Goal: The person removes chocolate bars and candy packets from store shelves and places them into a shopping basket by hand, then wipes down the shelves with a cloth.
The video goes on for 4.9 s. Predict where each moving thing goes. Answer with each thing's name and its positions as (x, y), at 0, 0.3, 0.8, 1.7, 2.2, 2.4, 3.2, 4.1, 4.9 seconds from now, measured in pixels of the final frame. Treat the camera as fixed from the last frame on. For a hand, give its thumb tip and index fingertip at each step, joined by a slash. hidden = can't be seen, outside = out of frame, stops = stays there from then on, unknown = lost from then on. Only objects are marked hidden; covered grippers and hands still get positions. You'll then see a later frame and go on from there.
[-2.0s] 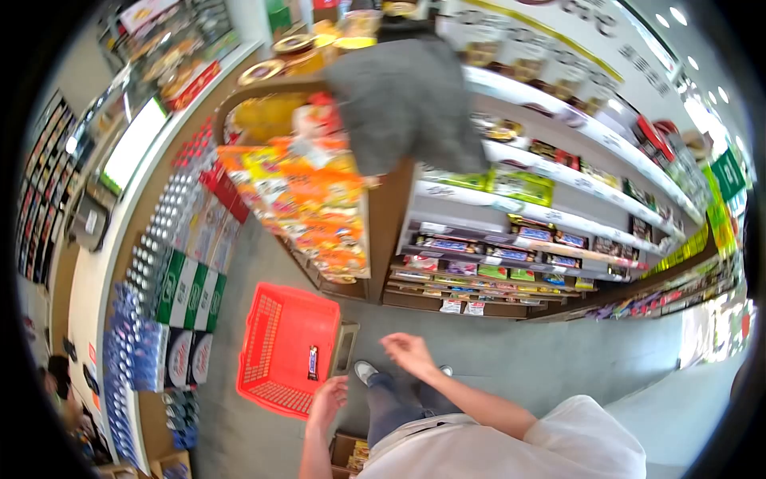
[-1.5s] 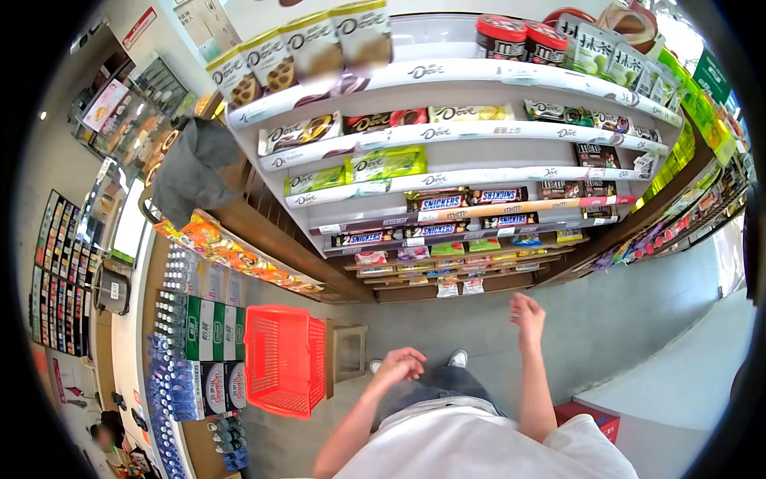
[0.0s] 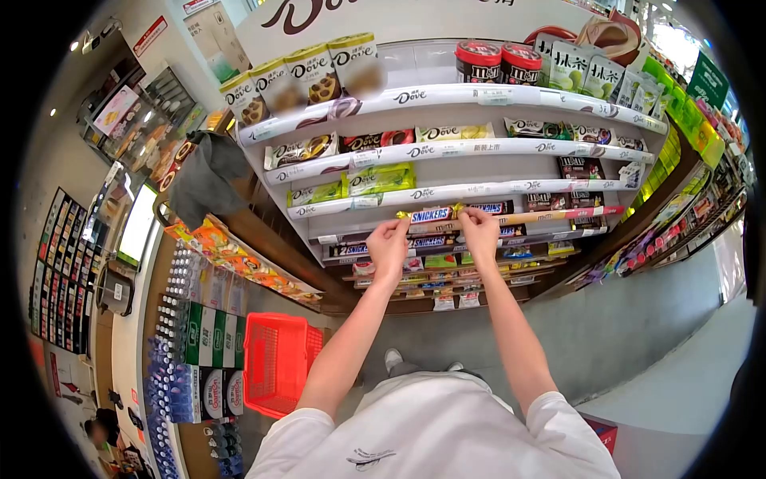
Snickers bar with yellow ends: (429, 216) (413, 258) (340, 360) (295, 378) (314, 374) stops
left hand: (407, 219)/(406, 223) (392, 273)/(391, 278) (332, 376)/(335, 380) (287, 392)/(292, 395) (304, 382)/(307, 384) (288, 385)/(294, 385) (290, 365)/(297, 369) (402, 218)/(392, 219) (397, 223)/(393, 220)
right hand: (464, 213)/(465, 213) (444, 249)/(444, 249) (341, 347)/(345, 345) (290, 363)/(293, 360) (311, 362)/(317, 358) (296, 363)/(304, 360) (313, 316)/(311, 319) (460, 217)/(462, 216) (459, 213)/(459, 209)

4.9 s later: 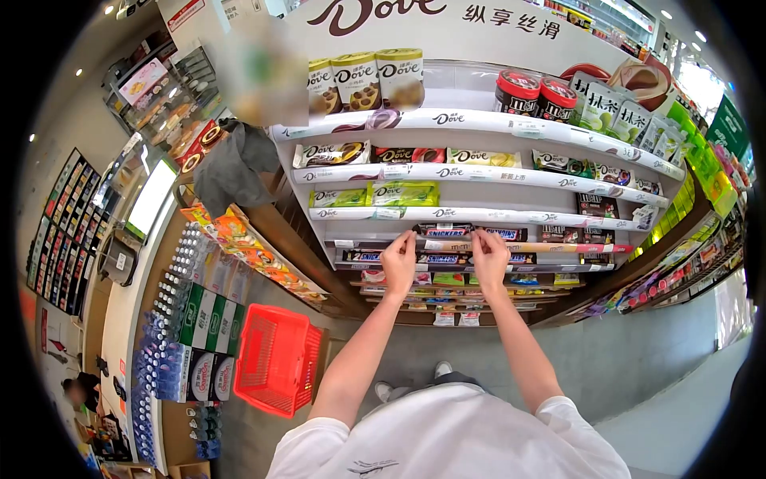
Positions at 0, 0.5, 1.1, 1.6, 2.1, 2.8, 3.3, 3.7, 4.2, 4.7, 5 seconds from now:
brown Snickers bar: (444, 230) (405, 279) (292, 375) (277, 388) (284, 368) (292, 367) stops
left hand: (415, 237)/(411, 234) (377, 288)/(377, 287) (286, 391)/(291, 390) (270, 404)/(274, 404) (278, 381)/(284, 384) (276, 380)/(281, 382) (278, 371)/(282, 365) (336, 339)/(345, 342) (442, 320)/(446, 322) (482, 243)/(475, 239) (477, 229)/(472, 229)
right hand: (476, 236)/(477, 233) (437, 282)/(438, 279) (299, 358)/(301, 355) (281, 370)/(285, 366) (288, 353)/(294, 347) (282, 348)/(284, 344) (284, 320)/(284, 320) (403, 310)/(396, 313) (505, 294)/(498, 298) (538, 243)/(538, 241) (527, 236)/(529, 238)

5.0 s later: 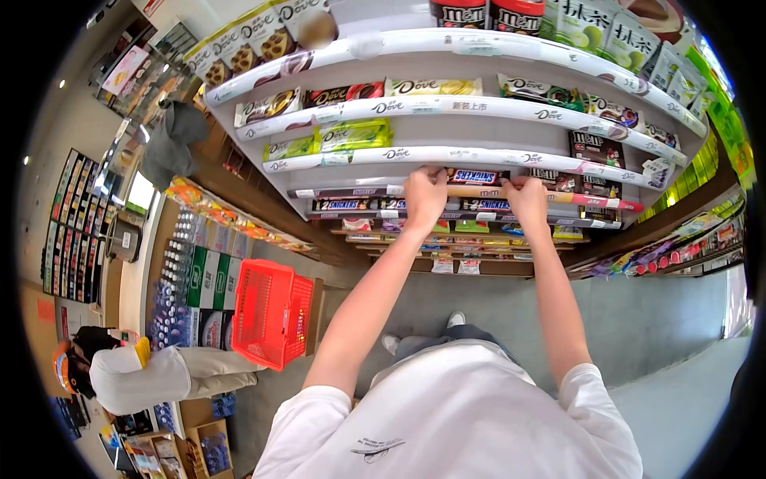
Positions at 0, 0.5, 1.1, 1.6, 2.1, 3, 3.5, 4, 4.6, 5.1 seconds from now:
brown Snickers bar: (474, 177) (469, 188) (346, 301) (305, 315) (272, 315) (289, 324) stops
left hand: (443, 171)/(439, 172) (428, 190)/(429, 191) (317, 310)/(320, 312) (280, 324)/(286, 326) (263, 325)/(268, 324) (274, 335)/(281, 335) (275, 333)/(281, 334) (278, 337)/(277, 330) (370, 345)/(369, 348) (495, 316)/(496, 316)
right hand: (507, 180)/(512, 184) (501, 191)/(501, 192) (358, 298)/(363, 298) (310, 315)/(315, 315) (268, 305)/(272, 306) (280, 313)/(284, 312) (280, 306)/(284, 304) (278, 288)/(284, 292) (381, 296)/(380, 306) (523, 263)/(516, 260)

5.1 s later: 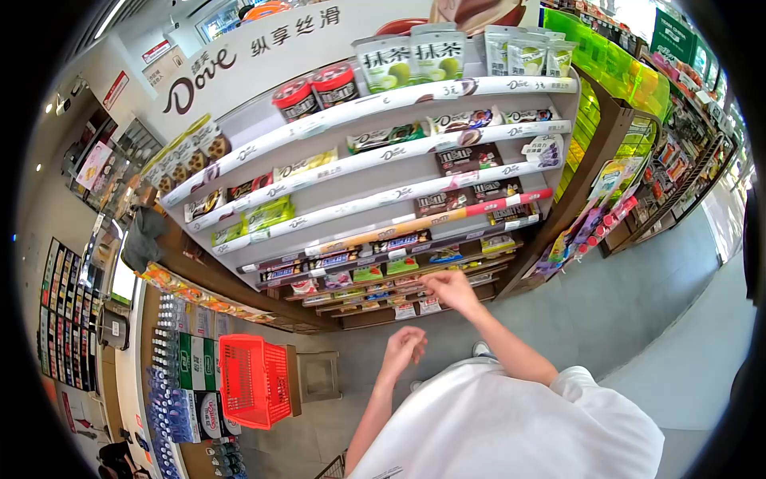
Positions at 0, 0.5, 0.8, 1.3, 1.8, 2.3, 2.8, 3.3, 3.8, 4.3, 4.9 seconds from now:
brown M&M's packet: (439, 204) (439, 204) (442, 202) (444, 203) (441, 214) (436, 218) (395, 317) (299, 405) (262, 413) (251, 386) (262, 384)
left hand: (420, 334)/(423, 334) (422, 206)/(412, 204) (424, 201)/(416, 207) (417, 205)/(413, 205) (415, 229)/(412, 225) (418, 238)/(416, 233) (376, 338)/(375, 336) (291, 427)/(290, 425) (259, 430)/(260, 430) (250, 397)/(250, 397) (261, 403)/(261, 407)
right hand: (426, 281)/(422, 281) (491, 236)/(487, 235) (495, 256)/(490, 254) (492, 267)/(487, 264) (475, 217)/(476, 199) (466, 215)/(465, 210) (415, 297)/(417, 296) (298, 391)/(302, 388) (251, 400)/(252, 397) (241, 373)/(242, 371) (255, 373)/(252, 368)

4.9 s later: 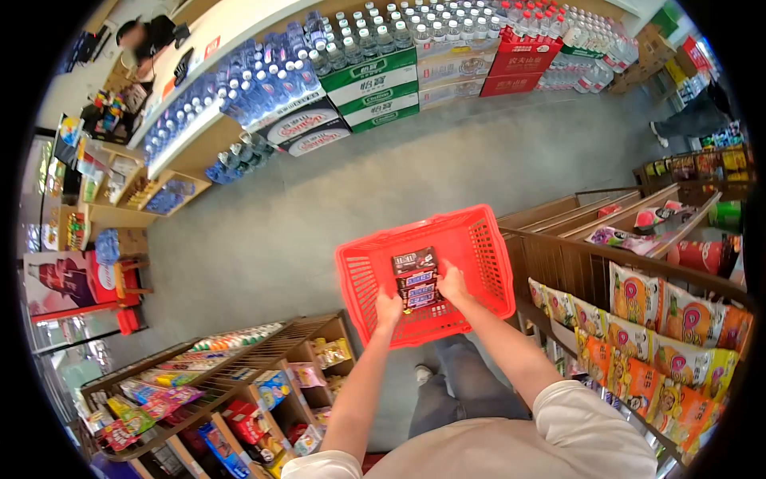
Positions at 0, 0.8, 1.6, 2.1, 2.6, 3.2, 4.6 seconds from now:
left hand: (394, 294)/(381, 283) (411, 393)/(412, 384) outside outside outside outside outside
right hand: (440, 275)/(443, 257) (485, 397)/(495, 386) outside outside outside outside outside

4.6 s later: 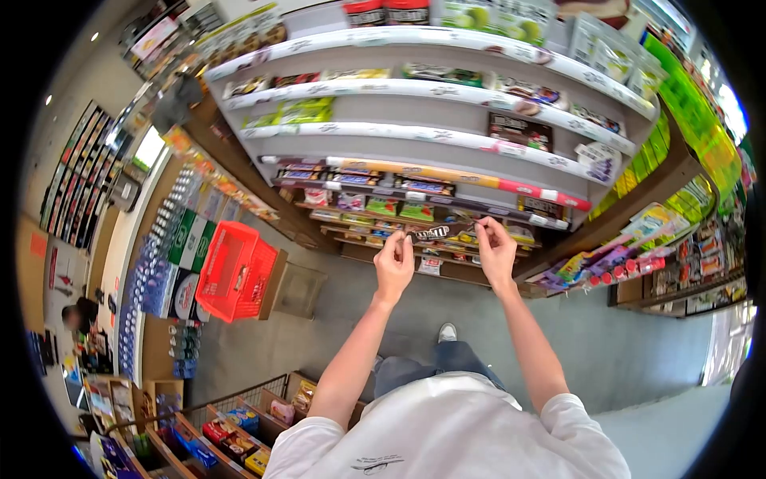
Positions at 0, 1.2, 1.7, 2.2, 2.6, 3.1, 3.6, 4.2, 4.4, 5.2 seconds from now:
brown M&M's packet: (439, 231) (213, 315) (220, 280) (241, 280) stops
left hand: (408, 239)/(405, 238) (206, 331)/(209, 332) (214, 295)/(216, 297) (234, 293)/(235, 296) (232, 296)/(234, 298) (200, 296)/(203, 294) (208, 295)/(211, 297) (275, 269)/(280, 274) (291, 264)/(295, 268) (284, 200)/(284, 192)
right hand: (478, 227)/(478, 225) (212, 293)/(214, 292) (218, 261)/(221, 261) (241, 266)/(244, 265) (244, 263)/(248, 259) (228, 257)/(231, 256) (230, 255)/(231, 257) (329, 231)/(328, 229) (345, 224)/(345, 223) (305, 202)/(325, 186)

